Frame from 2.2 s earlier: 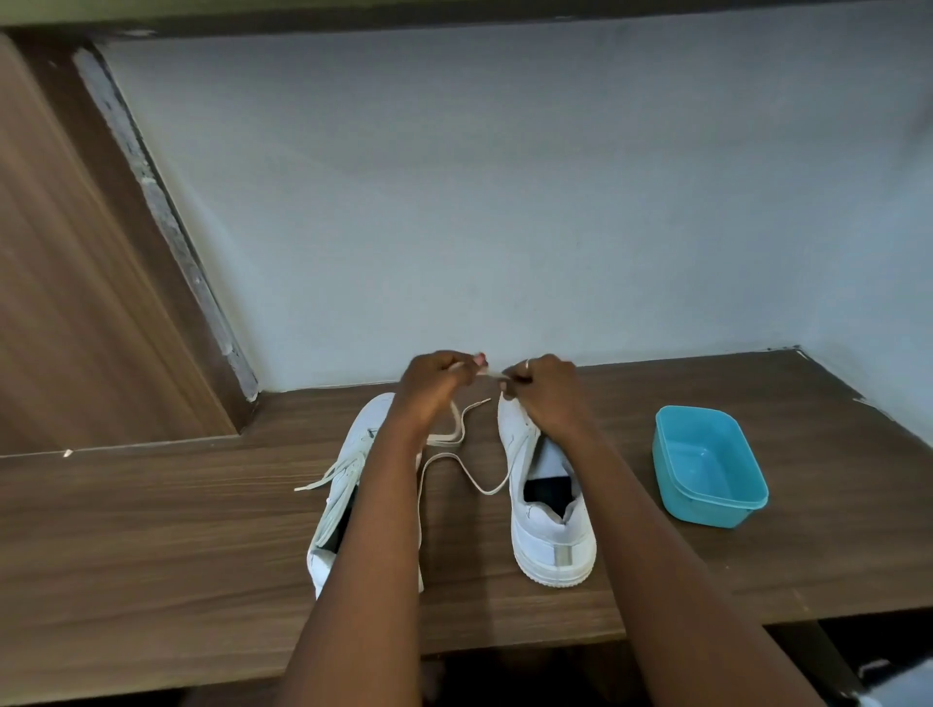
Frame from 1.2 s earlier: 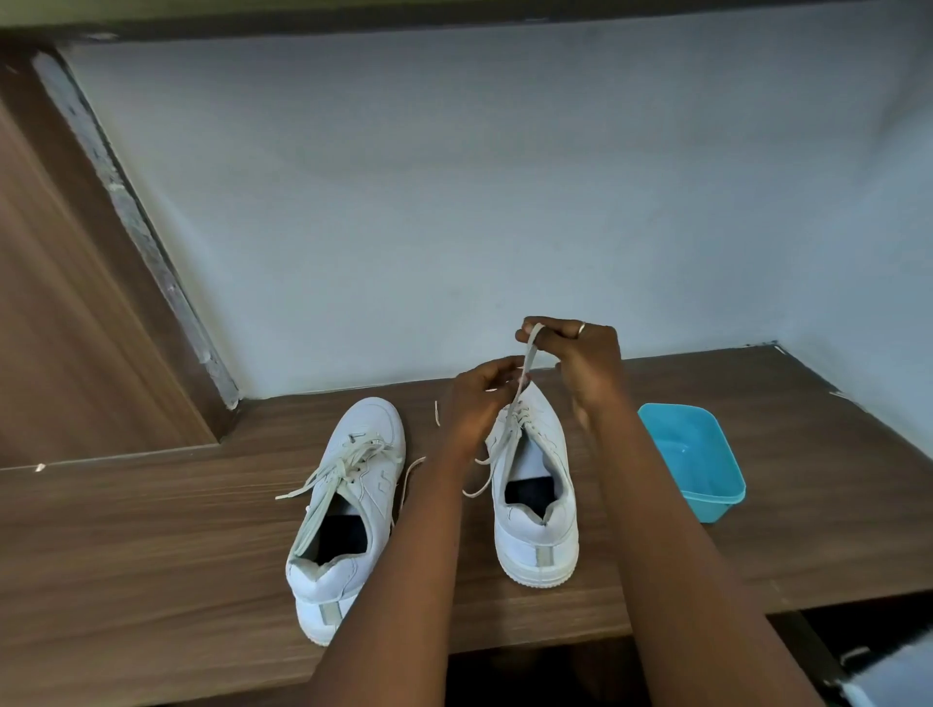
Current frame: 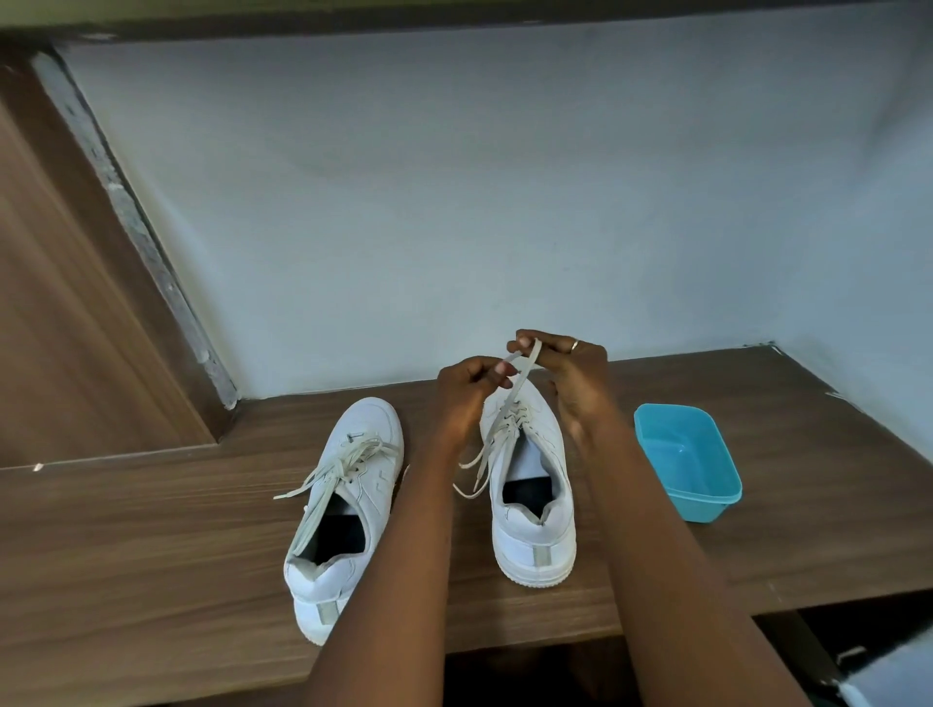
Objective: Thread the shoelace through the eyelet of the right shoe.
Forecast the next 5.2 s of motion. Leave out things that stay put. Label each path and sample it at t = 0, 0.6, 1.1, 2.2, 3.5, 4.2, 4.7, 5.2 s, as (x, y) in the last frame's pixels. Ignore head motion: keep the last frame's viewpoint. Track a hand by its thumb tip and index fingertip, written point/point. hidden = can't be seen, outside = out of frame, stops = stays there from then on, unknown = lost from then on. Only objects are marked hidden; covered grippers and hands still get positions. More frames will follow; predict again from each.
white shoelace: (513, 391) (474, 378) (509, 381) (507, 410) (529, 422) (532, 424) stops
left hand: (503, 365)/(514, 374) (408, 399)/(412, 410) (508, 361)/(518, 375) (503, 370)/(512, 380) (513, 420)/(496, 395) (513, 420)/(506, 394) (527, 424)/(518, 400) (525, 423)/(520, 403)
right hand: (516, 351)/(516, 342) (573, 325)/(572, 323) (513, 347)/(509, 346) (534, 391)/(532, 385) (556, 441)/(544, 427) (545, 444)/(536, 428) (546, 446)/(533, 432) (552, 451)/(547, 441)

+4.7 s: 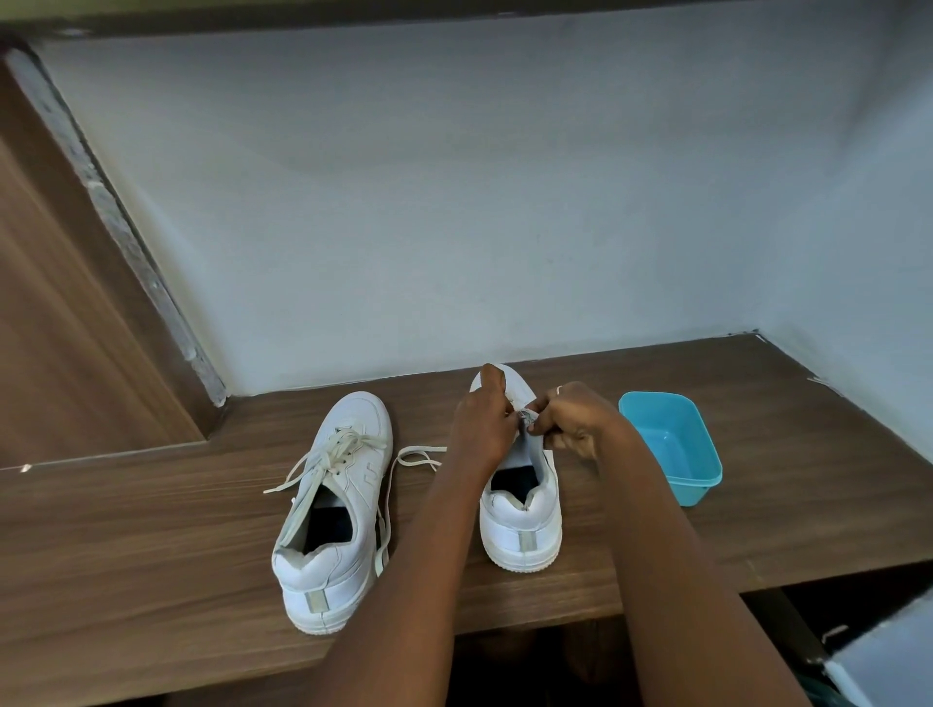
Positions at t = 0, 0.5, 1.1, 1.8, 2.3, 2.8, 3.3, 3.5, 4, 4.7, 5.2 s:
white shoelace: (520, 417) (522, 417) (528, 415) (524, 410) (515, 408) (524, 411) (510, 408) (518, 410) (505, 407) (511, 410) (516, 412)
left hand: (512, 413)/(502, 390) (510, 412)/(505, 393) (519, 410)/(515, 403) (513, 410)/(508, 404) (468, 416)/(485, 418) (469, 398)/(460, 417) (488, 386)/(481, 407) (482, 388)/(480, 403) (469, 374)/(482, 387) (471, 380)/(486, 388) (477, 386)/(495, 392)
right hand: (531, 435)/(519, 421) (537, 439)/(532, 430) (538, 439)/(534, 418) (534, 418)/(531, 415) (582, 403)/(575, 393) (667, 368)/(662, 367) (546, 417)/(532, 413) (593, 393)/(590, 394) (536, 412)/(531, 408) (553, 401)/(548, 398) (571, 405)/(563, 402)

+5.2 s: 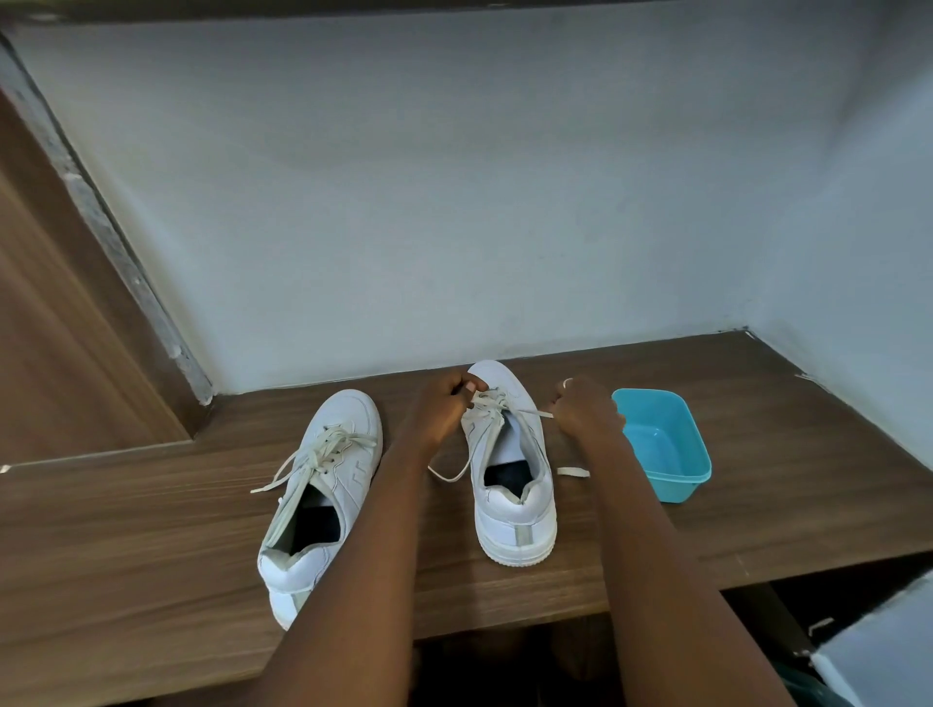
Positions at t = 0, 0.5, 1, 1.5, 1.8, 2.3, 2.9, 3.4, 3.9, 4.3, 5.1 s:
white shoelace: (507, 410) (499, 405) (513, 413) (510, 410) (507, 410) (497, 405) (488, 399) (487, 400) (503, 408) (490, 399) (456, 401)
left hand: (467, 383)/(486, 389) (452, 399)/(473, 399) (486, 406)/(495, 402) (492, 399)/(492, 399) (489, 400)/(491, 403) (504, 431)/(482, 410) (477, 403)/(456, 408) (482, 424)/(455, 444) (472, 412)/(466, 440) (479, 408)/(487, 419) (470, 423)/(474, 423)
right hand: (562, 402)/(554, 399) (527, 412)/(515, 410) (571, 409)/(574, 405) (535, 414)/(536, 425) (534, 414)/(529, 424) (523, 396)/(516, 400) (507, 399)/(495, 404) (521, 402)/(495, 408) (538, 394)/(518, 387) (522, 390)/(504, 390) (472, 391)/(462, 401)

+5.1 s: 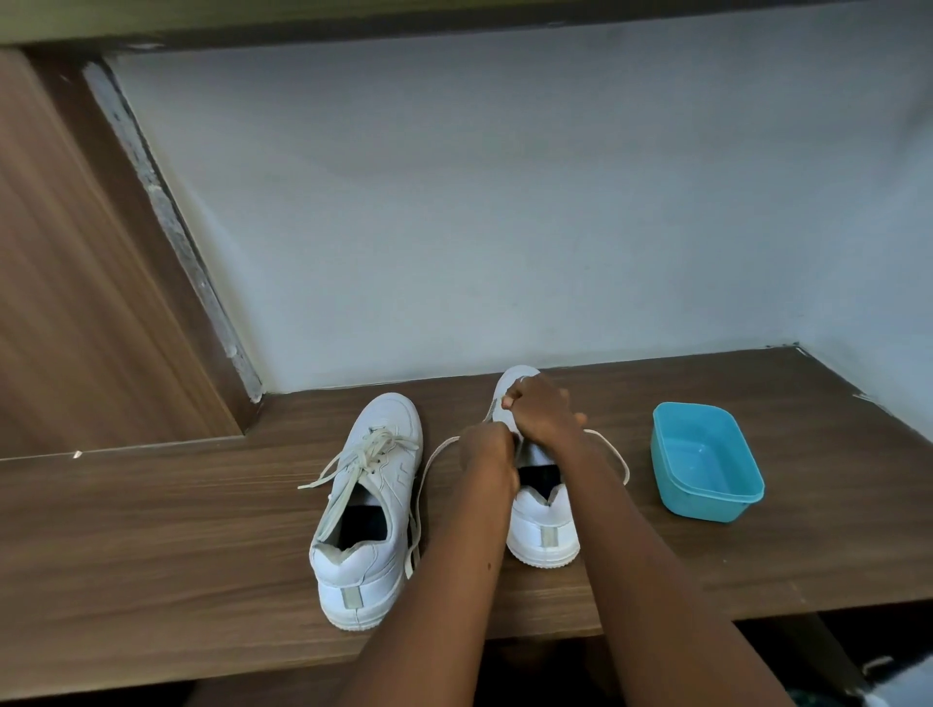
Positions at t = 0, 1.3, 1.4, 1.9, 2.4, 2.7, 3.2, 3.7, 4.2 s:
white shoelace: (499, 408) (552, 381) (553, 371) (549, 361) (523, 369) (521, 376) (529, 397) (536, 414) (556, 419)
left hand: (512, 430)/(516, 430) (502, 418)/(499, 408) (542, 398)/(536, 370) (502, 358)/(505, 370) (420, 389)/(427, 385) (409, 401)/(414, 399) (526, 355)/(536, 380) (525, 415)/(508, 419) (540, 419)/(523, 430)
right hand: (515, 399)/(504, 408) (595, 332)/(601, 318) (577, 342)/(579, 327) (577, 327)/(586, 317) (648, 336)/(647, 326) (641, 345)/(641, 336) (530, 370)/(534, 356) (539, 429)/(543, 404) (565, 432)/(556, 418)

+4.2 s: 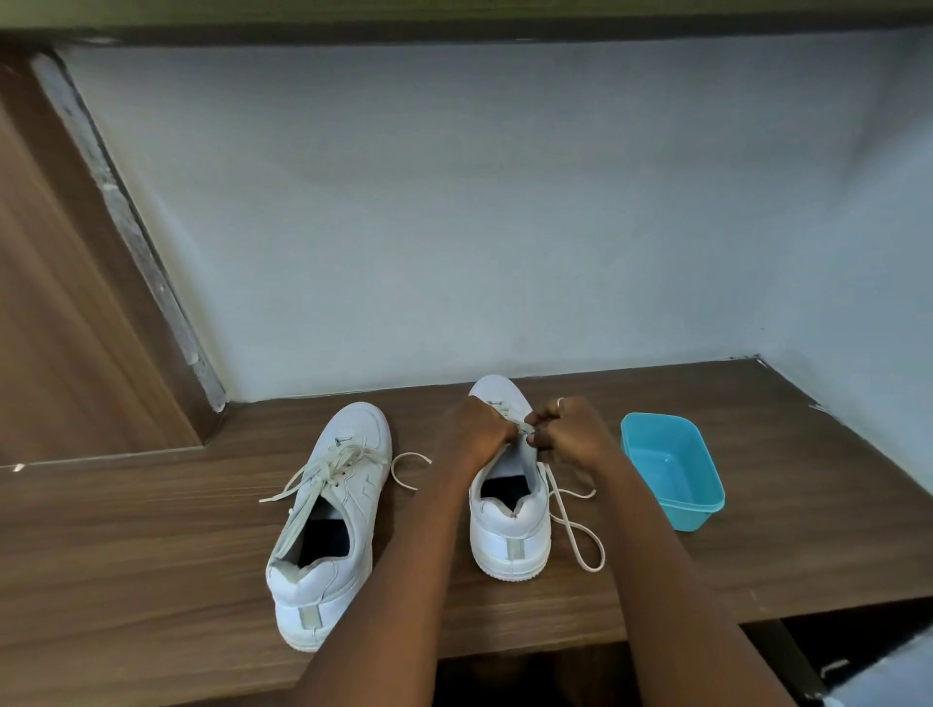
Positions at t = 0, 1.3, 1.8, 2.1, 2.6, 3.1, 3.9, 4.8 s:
white shoelace: (525, 430) (542, 429) (524, 431) (543, 435) (523, 431) (521, 432) (538, 447) (523, 436)
left hand: (509, 430)/(491, 441) (472, 400)/(481, 412) (482, 401)/(490, 410) (478, 405)/(493, 411) (484, 405)/(496, 409) (478, 403)/(495, 408) (489, 419)/(500, 414) (494, 423)/(499, 419)
right hand: (533, 442)/(525, 428) (680, 380)/(670, 376) (553, 433)/(539, 435) unknown

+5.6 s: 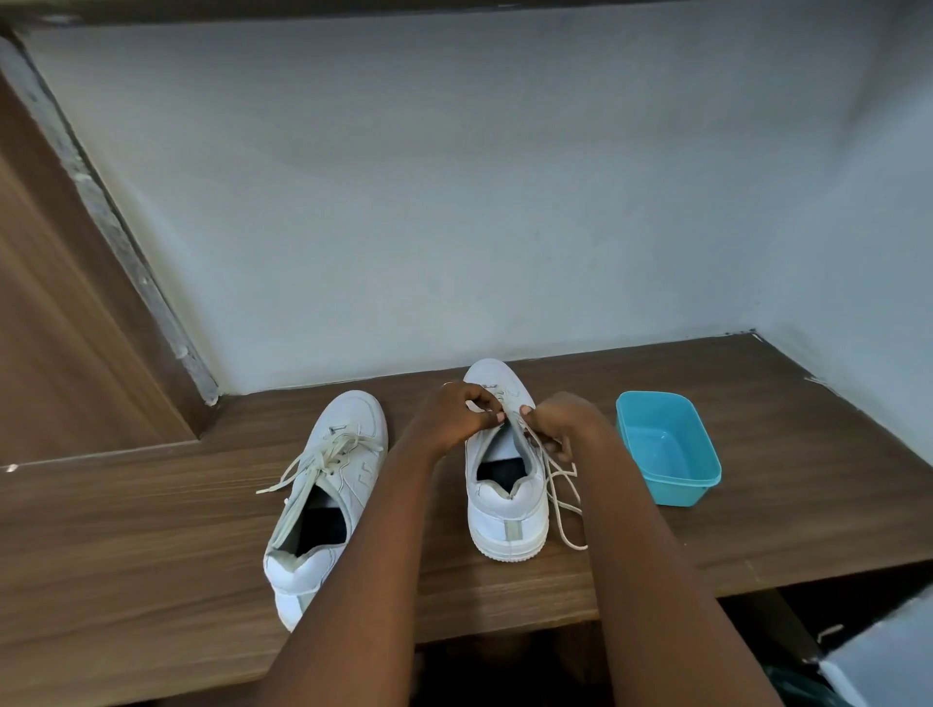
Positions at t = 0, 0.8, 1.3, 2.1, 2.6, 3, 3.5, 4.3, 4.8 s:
white shoelace: (531, 434) (520, 379) (543, 376) (562, 400) (555, 398) (564, 400) (568, 406) (532, 427) (486, 416)
left hand: (502, 412)/(499, 408) (513, 363)/(522, 352) (547, 372)/(549, 369) (569, 408)/(557, 410) (565, 367)/(561, 391) (582, 418)/(568, 424) (573, 432)/(563, 440) (486, 413)/(474, 439) (473, 425)/(464, 445)
right hand: (522, 409)/(535, 429) (519, 344)/(521, 340) (547, 326)/(552, 321) (557, 327)/(560, 318) (541, 347)/(538, 340) (556, 329)/(555, 323) (558, 331)/(553, 322) (507, 389)/(502, 390) (502, 407)/(490, 410)

